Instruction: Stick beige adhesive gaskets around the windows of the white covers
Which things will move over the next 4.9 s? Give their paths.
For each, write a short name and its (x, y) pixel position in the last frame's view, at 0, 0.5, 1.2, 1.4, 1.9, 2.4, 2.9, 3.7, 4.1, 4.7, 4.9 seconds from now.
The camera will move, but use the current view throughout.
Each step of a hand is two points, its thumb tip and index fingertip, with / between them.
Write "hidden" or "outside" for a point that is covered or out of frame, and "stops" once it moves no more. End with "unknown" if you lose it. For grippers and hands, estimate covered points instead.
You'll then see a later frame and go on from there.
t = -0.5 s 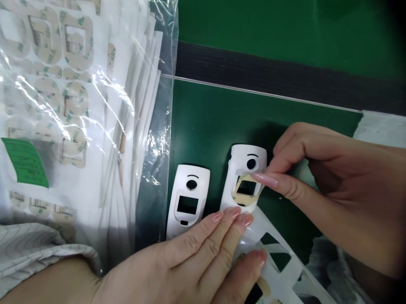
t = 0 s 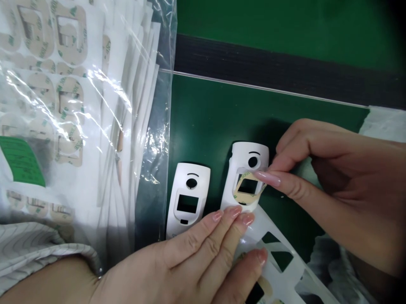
white backing sheet of beige gaskets: (273, 269) (273, 269) (273, 269) (273, 269) (273, 269) (273, 269) (273, 269) outside outside outside outside
left hand: (225, 294)/(262, 253) (227, 292)/(260, 250) (224, 289)/(257, 248) (224, 289)/(257, 249) outside/(266, 264) outside/(270, 266) outside/(282, 281) unknown

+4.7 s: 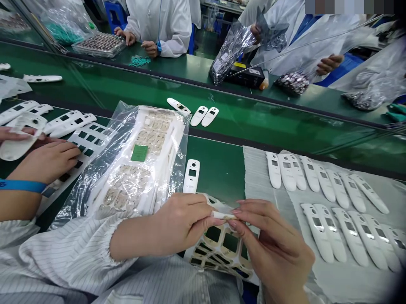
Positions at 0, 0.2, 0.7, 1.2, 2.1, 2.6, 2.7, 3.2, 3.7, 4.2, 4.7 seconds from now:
white plastic cover: (192, 177) (192, 177) (192, 177) (192, 177) (191, 173) (187, 165) (186, 164) (184, 163) (182, 158) (179, 153) (180, 150)
beige adhesive gasket: hidden (217, 204) (205, 193) (194, 191) (180, 153) (180, 152) (181, 155) (182, 158) (182, 157) (181, 156) (180, 148)
white backing sheet of beige gaskets: (222, 239) (221, 237) (218, 229) (217, 219) (220, 233) stops
left hand: (221, 218)/(208, 230) (218, 215)/(205, 226) (211, 212)/(211, 209) (220, 230)/(209, 194) (196, 217)/(193, 206) (194, 209)/(192, 206) (193, 208)/(192, 206) (194, 215)/(192, 208) stops
right hand: (236, 221)/(236, 219) (234, 218)/(234, 214) (232, 211)/(228, 209) (232, 231)/(222, 222) (192, 162)/(199, 167) (195, 165)/(200, 169) (196, 164)/(200, 169) (195, 165)/(200, 169) (195, 166)/(200, 169) (195, 166)/(200, 169) (191, 171)/(199, 157)

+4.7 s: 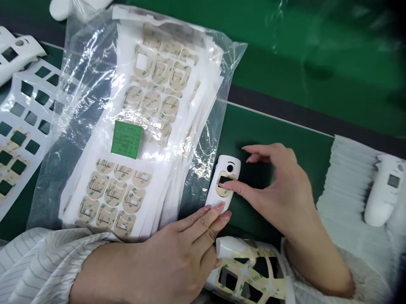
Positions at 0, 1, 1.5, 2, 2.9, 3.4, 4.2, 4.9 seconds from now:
white plastic cover: hidden (378, 186) (378, 186) (376, 195) (243, 161) stops
white plastic cover: hidden outside (401, 190) (392, 180) (264, 174) (261, 168) (261, 168) (249, 179)
white plastic cover: hidden hidden hidden outside (292, 185) (298, 192) stops
beige adhesive gasket: hidden hidden hidden hidden hidden outside hidden (318, 179)
white backing sheet of beige gaskets: (251, 272) (233, 259) (245, 236) (269, 222) (249, 267) outside outside (288, 253)
left hand: (221, 268)/(216, 242) (215, 271)/(217, 284) (282, 281)/(265, 242) outside (290, 287)/(275, 217) outside (321, 261)/(288, 225) (283, 236)/(272, 196)
right hand: (220, 177)/(241, 154) outside outside outside (312, 185)/(310, 176) outside unknown

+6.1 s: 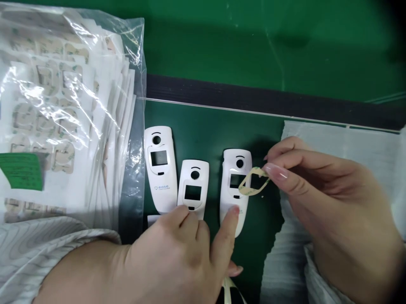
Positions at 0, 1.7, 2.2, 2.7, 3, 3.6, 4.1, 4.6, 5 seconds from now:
white plastic cover: (192, 194) (201, 189) stops
beige adhesive gasket: (254, 182) (260, 221) (275, 243) (276, 242) (285, 245) (260, 189) (242, 182) stops
left hand: (238, 255)/(232, 212) (242, 222)/(241, 219) (239, 229)/(273, 221) (232, 223)/(272, 219) (229, 205)/(251, 189) (254, 264)/(243, 232) (240, 295)/(240, 227) (237, 287)/(241, 227) (241, 288)/(241, 227)

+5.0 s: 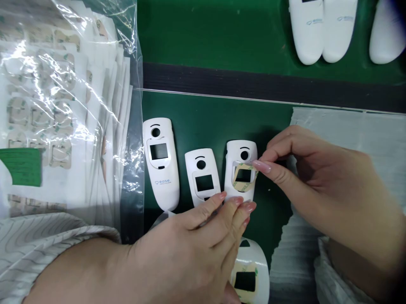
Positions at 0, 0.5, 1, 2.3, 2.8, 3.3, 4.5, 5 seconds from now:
white plastic cover: (240, 181) (240, 180) (238, 180) (237, 182) (241, 183) (237, 193) stops
left hand: (248, 285)/(247, 221) (249, 287)/(248, 220) (248, 292)/(247, 221) (249, 290)/(245, 220) (271, 295)/(255, 224) (237, 163)/(235, 171) (239, 165)/(237, 174) (240, 165)/(240, 159)
right hand: (256, 158)/(266, 168) (255, 159)/(263, 168) (252, 161)/(261, 168) (263, 149)/(264, 157) (251, 161)/(256, 167) (237, 187)/(256, 170) (229, 205)/(243, 157) (232, 201)/(245, 154)

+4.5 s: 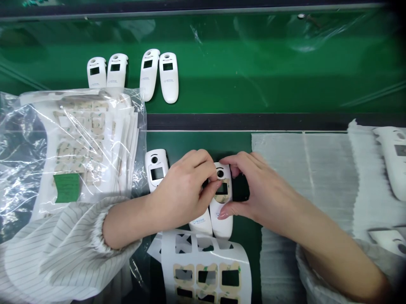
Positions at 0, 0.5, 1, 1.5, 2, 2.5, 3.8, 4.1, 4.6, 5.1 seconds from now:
white plastic cover: (221, 200) (221, 202) (226, 210) hidden hidden hidden hidden hidden (217, 137) (224, 120)
beige adhesive gasket: (222, 190) (222, 190) (229, 199) hidden hidden hidden hidden hidden (207, 129) (215, 114)
white backing sheet of beige gaskets: (204, 272) (204, 272) (204, 272) (204, 272) (204, 272) (204, 272) outside outside outside outside
left hand: (215, 179)/(215, 185) (215, 178)/(212, 174) (238, 183)/(232, 174) unknown
right hand: (217, 214)/(221, 173) (219, 210)/(222, 170) (218, 227)/(238, 180) unknown

